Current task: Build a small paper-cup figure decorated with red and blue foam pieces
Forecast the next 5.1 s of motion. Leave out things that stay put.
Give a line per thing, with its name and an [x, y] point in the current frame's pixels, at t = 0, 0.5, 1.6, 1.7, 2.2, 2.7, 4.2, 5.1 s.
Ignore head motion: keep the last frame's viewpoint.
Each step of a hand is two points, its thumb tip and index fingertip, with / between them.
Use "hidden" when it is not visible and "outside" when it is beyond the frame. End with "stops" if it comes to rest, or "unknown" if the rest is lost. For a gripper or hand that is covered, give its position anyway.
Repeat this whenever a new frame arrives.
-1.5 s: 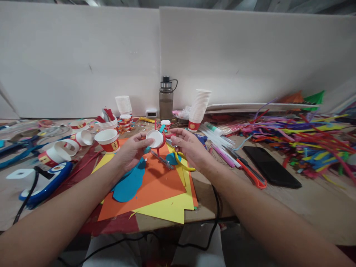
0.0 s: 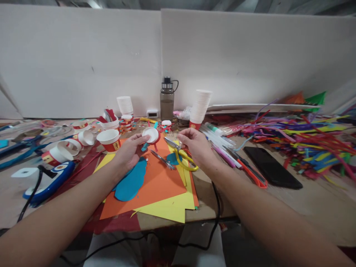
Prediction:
paper-cup figure with red and blue foam pieces: [151, 136] [153, 137] [157, 142] [158, 143] [159, 143] [170, 136] [154, 138] [131, 153]
left hand: [151, 136]/[147, 137] [152, 137]/[149, 135] [156, 140]/[152, 135] [157, 142]/[153, 134] [166, 152]/[163, 134] [161, 138]/[161, 137] [152, 133]/[154, 132] [130, 140]/[131, 148]
right hand: [177, 135]/[181, 136] [173, 135]/[180, 140] [179, 133]/[181, 135] [179, 132]/[182, 134] [163, 152]/[166, 146] [175, 134]/[175, 136] [172, 140]/[174, 138] [164, 150]/[168, 146]

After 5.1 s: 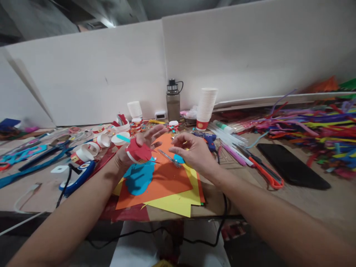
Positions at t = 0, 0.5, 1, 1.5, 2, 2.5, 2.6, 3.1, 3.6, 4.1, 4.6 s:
paper-cup figure with red and blue foam pieces: [139, 151] [144, 158] [143, 151] [151, 142] [150, 140] [145, 133] [146, 134] [159, 141] [167, 142] [160, 147] [160, 148]
left hand: [138, 140]/[139, 148] [144, 144]/[143, 154] [144, 141]/[142, 148] [152, 137]/[151, 137] [154, 132]/[153, 135] [146, 125]/[147, 129] [148, 127]/[149, 131] [157, 136]/[158, 135] [168, 145]/[163, 138] [158, 149]/[155, 142] [157, 150]/[156, 143]
right hand: [169, 149]/[173, 145] [175, 141]/[176, 145] [183, 134]/[181, 133] [182, 133]/[184, 136] [181, 131]/[187, 147] [168, 173]/[161, 160] [167, 161]/[164, 155] [160, 159]/[168, 139] [169, 145]/[175, 142] [169, 154]/[175, 128] [169, 156]/[172, 131]

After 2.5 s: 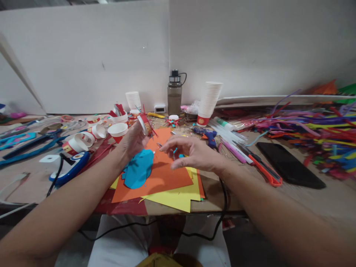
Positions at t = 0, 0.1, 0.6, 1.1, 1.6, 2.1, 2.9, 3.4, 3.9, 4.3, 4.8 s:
paper-cup figure with red and blue foam pieces: [145, 125] [147, 126] [160, 133] [169, 134] [162, 140] [162, 140] [160, 133] [158, 134] [168, 162] [167, 147] [165, 145]
left hand: [146, 116]/[147, 120] [149, 118]/[149, 122] [159, 127]/[159, 127] [170, 138]/[164, 130] [160, 142]/[157, 134] [159, 142]/[157, 135] [162, 134]/[157, 129] [159, 132]/[156, 131] [168, 158]/[174, 146] [166, 143]/[165, 134] [166, 140]/[162, 132]
right hand: [170, 167]/[163, 154] [168, 155]/[165, 148] [161, 153]/[170, 132] [171, 139]/[177, 135] [171, 147]/[180, 120] [170, 149]/[177, 122] [180, 133]/[180, 131] [192, 125]/[188, 123] [200, 132]/[195, 125] [195, 140]/[193, 140] [217, 152]/[213, 157]

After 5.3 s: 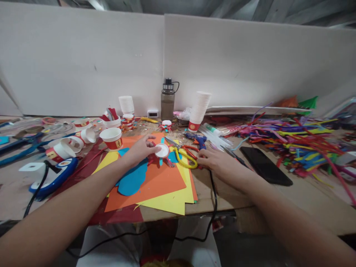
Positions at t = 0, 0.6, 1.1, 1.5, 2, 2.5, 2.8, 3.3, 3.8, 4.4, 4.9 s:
white marker with red end: [227, 156] [227, 156] [227, 156] [227, 156] [227, 156] [227, 156] [227, 156] [227, 156] [227, 156] [227, 156] [222, 144]
translucent red pen: hidden hidden [201, 151] [185, 148] hidden hidden hidden [197, 172] stops
left hand: [161, 147]/[157, 139] [161, 150]/[157, 141] [160, 145]/[155, 144] [156, 139]/[155, 142] [154, 141]/[154, 140] [150, 133]/[149, 132] [157, 136]/[149, 143] [152, 137]/[155, 138] [147, 135]/[152, 135] [158, 140]/[154, 141] [155, 137]/[154, 141]
right hand: [200, 164]/[197, 168] [206, 166]/[203, 173] [205, 138]/[206, 139] [190, 133]/[192, 136] [209, 149]/[202, 151] [196, 177]/[190, 180] [184, 166]/[178, 168] [216, 123]/[214, 121] [245, 118]/[241, 118] [229, 131]/[225, 132] [225, 153]/[224, 151]

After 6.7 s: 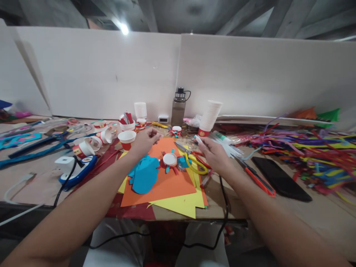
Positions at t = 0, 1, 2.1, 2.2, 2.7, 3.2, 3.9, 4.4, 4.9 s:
paper-cup figure with red and blue foam pieces: [170, 161] [170, 161] [170, 142] [169, 142] [176, 140] [176, 141] [176, 141] [177, 141] [174, 140]
white marker with red end: [200, 142] [195, 149] [197, 139] [189, 140] [192, 137] [194, 137] [194, 136] [194, 137] [208, 137]
left hand: [160, 133]/[159, 135] [167, 149]/[163, 154] [165, 137]/[162, 142] [164, 137]/[161, 142] [168, 134]/[167, 137] [171, 141]/[169, 141] [171, 143]/[173, 141] [172, 141]/[173, 144] [170, 141]/[169, 142]
right hand: [198, 143]/[194, 144] [193, 150]/[199, 147] [182, 142]/[194, 133] [175, 142]/[188, 133] [180, 140]/[188, 131] [181, 141]/[187, 132] [181, 140]/[187, 133] [183, 139]/[187, 134] [196, 130]/[197, 132]

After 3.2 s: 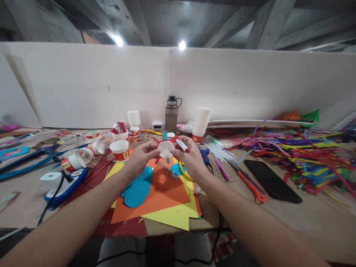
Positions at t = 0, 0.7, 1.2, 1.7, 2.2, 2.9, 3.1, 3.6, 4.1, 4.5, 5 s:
white marker with red end: [182, 145] [183, 145] [182, 145] [196, 144] [185, 159] [183, 159] [183, 159] [184, 160] [183, 160] [188, 150] [188, 150]
right hand: [171, 149]/[178, 140] [171, 149]/[178, 140] [172, 147]/[178, 141] [185, 137]/[187, 139] [173, 155]/[172, 151] [172, 155]/[172, 151] [172, 155]/[172, 151] [173, 156]/[173, 151] [172, 154]/[172, 153] [178, 145]/[177, 146] [178, 145]/[177, 146]

